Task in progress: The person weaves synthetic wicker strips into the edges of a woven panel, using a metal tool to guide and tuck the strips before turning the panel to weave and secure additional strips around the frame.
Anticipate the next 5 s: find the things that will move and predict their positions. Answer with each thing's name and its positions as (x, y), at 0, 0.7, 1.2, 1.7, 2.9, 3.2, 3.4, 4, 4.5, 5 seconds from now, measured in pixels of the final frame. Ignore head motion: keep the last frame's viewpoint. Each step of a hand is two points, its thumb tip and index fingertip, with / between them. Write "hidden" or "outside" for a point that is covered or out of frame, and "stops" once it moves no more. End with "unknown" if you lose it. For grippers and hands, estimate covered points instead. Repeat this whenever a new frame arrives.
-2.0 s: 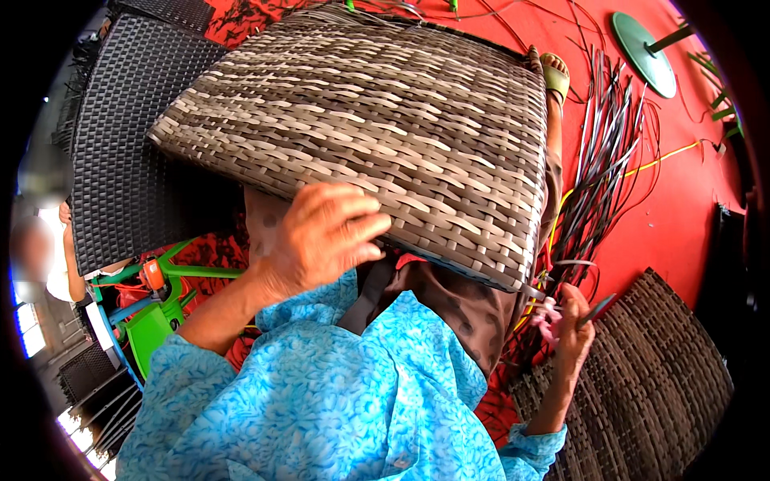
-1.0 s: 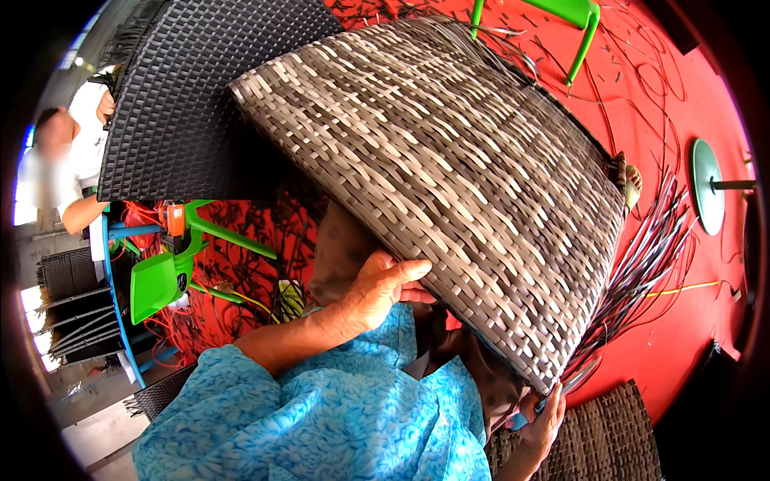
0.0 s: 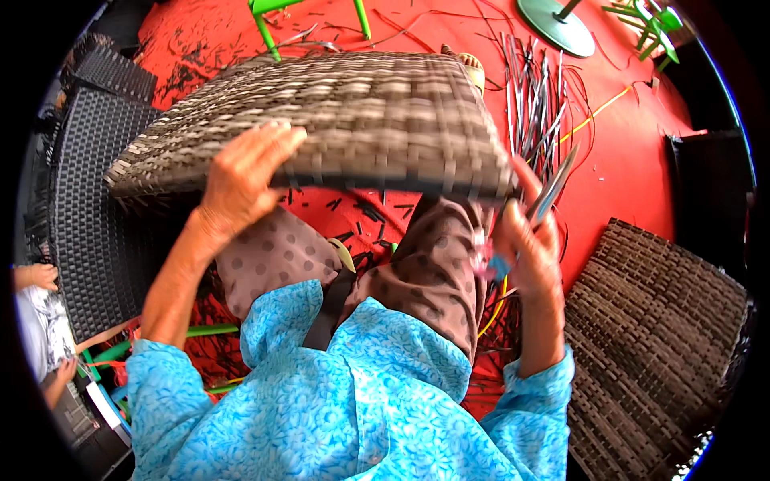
brown-grey woven wicker panel: (331, 120) (331, 13) (273, 21) (273, 50) (343, 112) (358, 124) (323, 85) (247, 86) (180, 123) (176, 109)
metal weaving tool with blue handle: (535, 214) (583, 61) outside outside (498, 194) (472, 192) hidden hidden hidden hidden
long grey wicker strip: (511, 198) hidden hidden (392, 53) (335, 192) (321, 234) (495, 161) (468, 196) (310, 285) (290, 266)
left hand: (273, 174)/(301, 128) outside (416, 36)/(404, 4) (367, 74)/(366, 73) (344, 265)/(339, 173) (296, 181)/(303, 139) (228, 142)/(223, 78) (144, 101)/(157, 54) (100, 71)/(125, 20) (113, 256)/(80, 205)
right hand: (507, 205)/(511, 158) outside/(528, 3) outside outside (470, 156)/(476, 198) (414, 203)/(424, 191) (446, 159)/(456, 157) (410, 152)/(430, 71) (284, 229)/(288, 145) (279, 227)/(288, 138)

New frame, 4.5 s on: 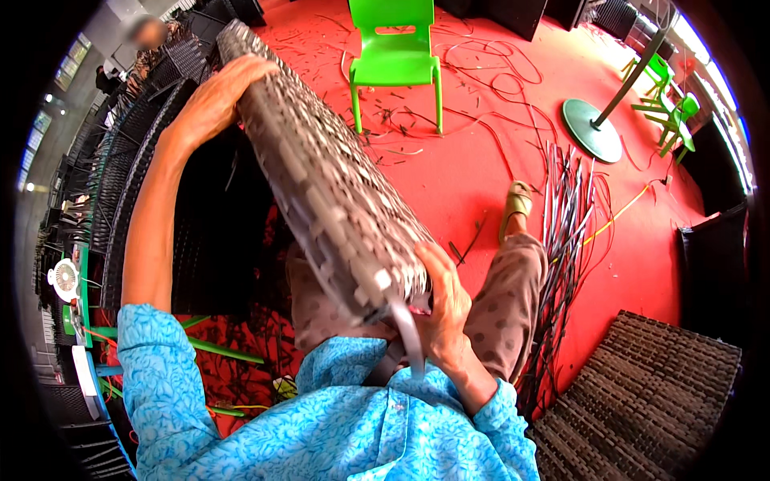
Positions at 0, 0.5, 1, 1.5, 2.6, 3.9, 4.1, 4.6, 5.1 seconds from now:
brown-grey woven wicker panel: (327, 192) (328, 181) (329, 178) (329, 180) (350, 170) (453, 177) (455, 180) (457, 175) (461, 176)
metal weaving tool with blue handle: hidden hidden (402, 302) (419, 289) (514, 307) (567, 252) (565, 249) stops
long grey wicker strip: (409, 337) (396, 322) (373, 331) (390, 324) (447, 299) (517, 246) (515, 244) (514, 240) (513, 236)
left hand: (234, 96)/(275, 63) (336, 287)/(323, 244) (417, 364)/(368, 332) (398, 360)/(369, 346) (399, 285)/(382, 223) (425, 205)/(450, 163) (425, 194)/(457, 158) (439, 182)/(460, 147) (444, 192)/(457, 154)
right hand: (389, 295)/(420, 243) (385, 293)/(420, 238) (379, 301)/(406, 248) (392, 299)/(420, 242) (446, 325)/(448, 302) (536, 253)/(520, 229) (532, 248)/(520, 227) unknown

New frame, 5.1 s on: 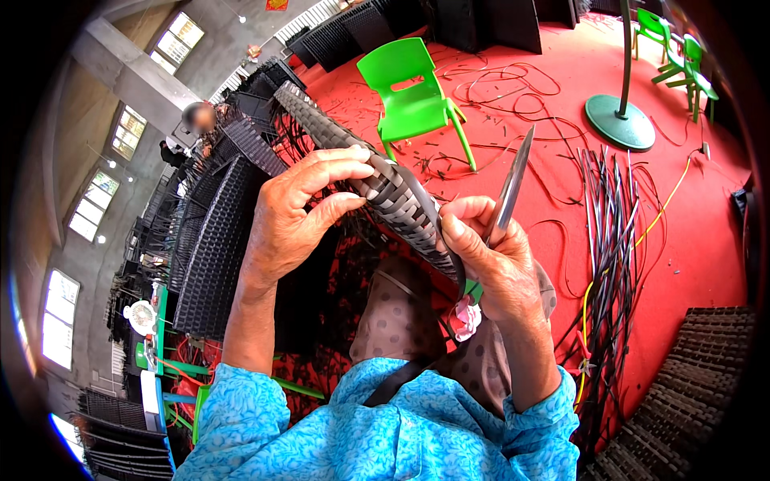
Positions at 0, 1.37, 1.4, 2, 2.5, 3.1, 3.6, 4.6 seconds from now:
brown-grey woven wicker panel: (373, 183) (335, 156) (333, 155) (327, 151) (331, 153) (331, 153) (333, 152) (369, 156)
metal weaving tool with blue handle: (499, 219) (505, 239) (506, 241) (507, 223) (521, 268) (516, 284) (517, 303) (538, 274)
long grey wicker strip: (436, 220) (462, 225) (462, 227) (436, 222) (440, 230) (433, 229) (444, 222) (479, 219)
left hand: (362, 197)/(365, 169) (375, 201)/(358, 158) (375, 202)/(358, 159) (377, 218)/(356, 168) (389, 232)/(354, 169) (406, 245)/(345, 172) (393, 227)/(357, 166) (404, 194)/(381, 122)
right hand: (452, 222)/(442, 211) (455, 241)/(459, 233) (455, 243)/(459, 234) (477, 246)/(501, 203) (525, 265)/(516, 255) (509, 285)/(513, 274) (511, 286)/(513, 274) (523, 261)/(510, 257)

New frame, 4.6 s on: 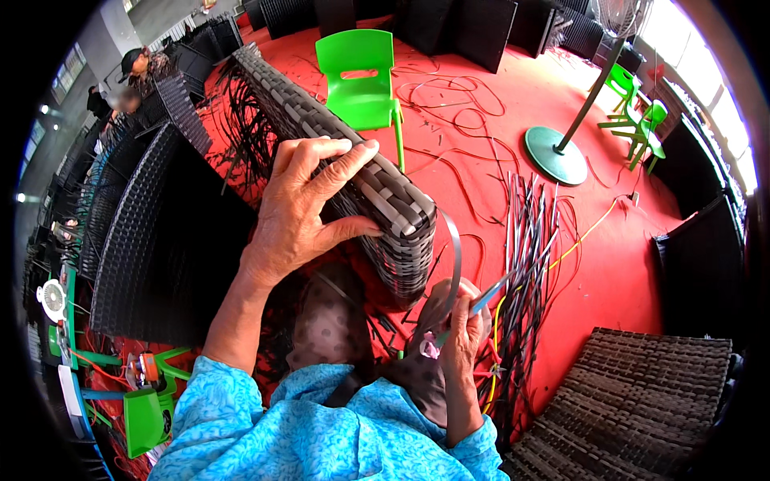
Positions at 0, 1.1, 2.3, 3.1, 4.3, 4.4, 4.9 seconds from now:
brown-grey woven wicker panel: (349, 180) (368, 170) (369, 173) (373, 170) (359, 161) (360, 162) (354, 164)
metal weaving tool with blue handle: (478, 304) (440, 277) (438, 286) (511, 291) (436, 265) (425, 258) (418, 252)
long grey wicker strip: (456, 271) (472, 243) (466, 251) (470, 259) (400, 241) (389, 237) (372, 231)
left hand: (378, 229)/(373, 146) (339, 154)/(381, 95) (342, 152)/(379, 96) (340, 153)/(380, 95) (340, 153)/(377, 99) stops
right hand: (466, 291)/(451, 285) (419, 266)/(440, 231) (422, 271)/(440, 249) (483, 271)/(463, 248) (394, 242)/(375, 242) (388, 234)/(370, 236) (381, 224)/(361, 225)

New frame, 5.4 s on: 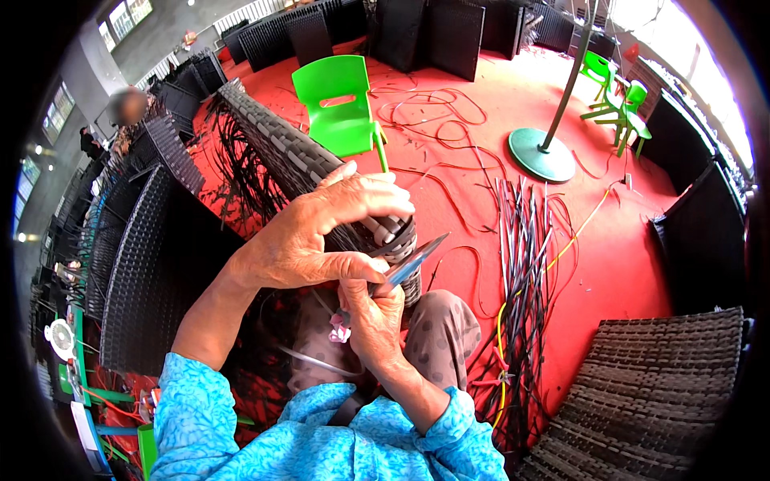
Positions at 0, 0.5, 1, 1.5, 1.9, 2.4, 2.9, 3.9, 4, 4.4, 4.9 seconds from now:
brown-grey woven wicker panel: (325, 192) (346, 212) (334, 230) (323, 237) (327, 239) (330, 247) (314, 253) (290, 227) (289, 228) (289, 230) (290, 256)
metal weaving tool with blue handle: (397, 274) (375, 283) (324, 335) (367, 354) (366, 345) (358, 339) (396, 344) (413, 286) (412, 287) (411, 288) (424, 297)
long grey wicker strip: (367, 259) (315, 364) (300, 319) (284, 353) (280, 350) (265, 351) (299, 348) (318, 289) (318, 286) (321, 289) (365, 339)
left hand: (381, 279)/(397, 212) (366, 268)/(340, 242) (322, 311)/(287, 310) (311, 349)/(291, 344) (310, 348)/(289, 344) (299, 346)/(287, 350) (320, 354)/(301, 355) (300, 291)/(303, 300) (299, 289)/(302, 297) (301, 293)/(305, 297) (309, 302)/(309, 270)
right hand: (345, 263)/(344, 274) (320, 283)/(317, 275) (291, 342)/(286, 327) (326, 354)/(315, 350) (333, 348)/(325, 346) (337, 343)/(328, 341) (350, 346)/(346, 341) (336, 297)/(358, 244) (337, 296)/(359, 243) (338, 292)/(364, 238) (437, 296)/(410, 253)

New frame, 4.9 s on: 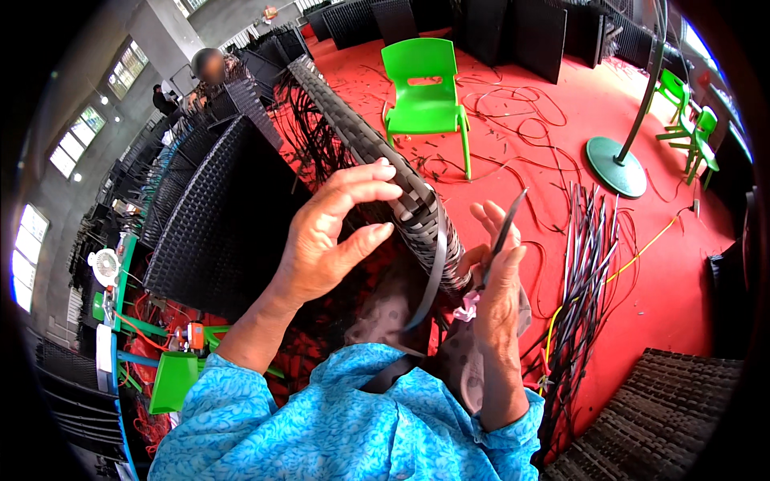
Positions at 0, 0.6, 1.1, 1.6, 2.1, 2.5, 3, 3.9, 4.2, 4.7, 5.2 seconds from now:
brown-grey woven wicker panel: (379, 174) (376, 166) (398, 154) (400, 155) (399, 157) (395, 153) (414, 156) (442, 161) (444, 166) stops
metal weaving tool with blue handle: (497, 247) (505, 230) (526, 214) (526, 206) (520, 213) (526, 221) (511, 241) (490, 289) (488, 289) (488, 284) (497, 273)
long grey wicker strip: (436, 271) (468, 235) (495, 218) (496, 217) (496, 213) (500, 225) (511, 223) (479, 241) (479, 242) (474, 240) (497, 228)
left hand: (388, 223)/(395, 192) (427, 212)/(434, 178) (440, 187)/(453, 155) (456, 198)/(459, 153) (456, 195)/(462, 151) (458, 199)/(471, 141) (469, 194)/(483, 132) (460, 190)/(467, 133) (450, 184)/(470, 134) stops
right hand: (511, 240)/(488, 206) (524, 252)/(519, 214) (550, 249)/(537, 206) (557, 241)/(542, 197) (549, 215)/(531, 192) (536, 228)/(532, 209) (505, 248)/(503, 246) (501, 266)/(494, 256) (497, 265)/(489, 256) (494, 264)/(487, 252) (500, 264)/(494, 249)

